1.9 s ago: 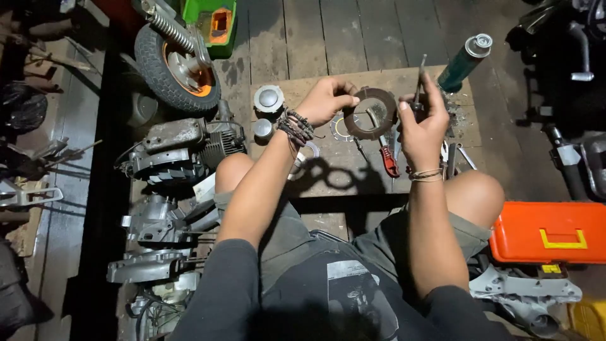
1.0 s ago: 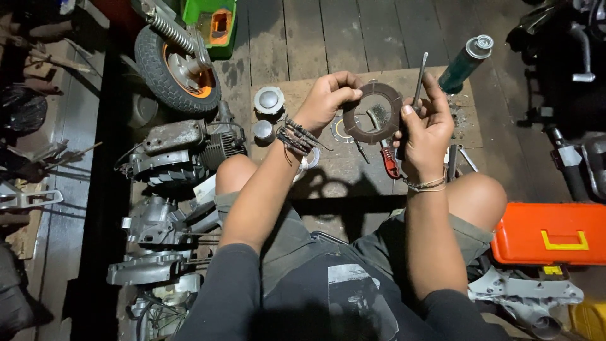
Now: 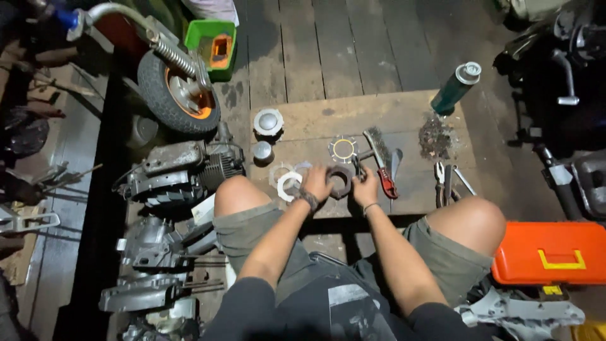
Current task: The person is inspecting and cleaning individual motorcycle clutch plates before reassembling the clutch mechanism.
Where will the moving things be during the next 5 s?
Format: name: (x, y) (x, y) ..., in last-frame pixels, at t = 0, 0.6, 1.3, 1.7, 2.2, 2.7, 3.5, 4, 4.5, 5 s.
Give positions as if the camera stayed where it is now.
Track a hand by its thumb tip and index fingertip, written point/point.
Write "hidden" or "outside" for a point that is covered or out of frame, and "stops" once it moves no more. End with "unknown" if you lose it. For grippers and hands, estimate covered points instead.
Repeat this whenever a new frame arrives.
black-handled flathead screwdriver: (359, 170) (353, 174) (348, 186) (341, 185) (338, 186) stops
left hand: (333, 182)/(327, 169) (333, 196)/(331, 177) (328, 184)/(324, 176) (324, 174)/(327, 170) (328, 176)/(332, 173) (329, 180)/(334, 175) (329, 183)/(334, 177) stops
right hand: (353, 178)/(362, 166) (351, 185)/(354, 170) (346, 195)/(347, 179) (343, 193)/(342, 176) (340, 196)/(338, 177) (337, 198)/(339, 180) (336, 201)/(339, 182) stops

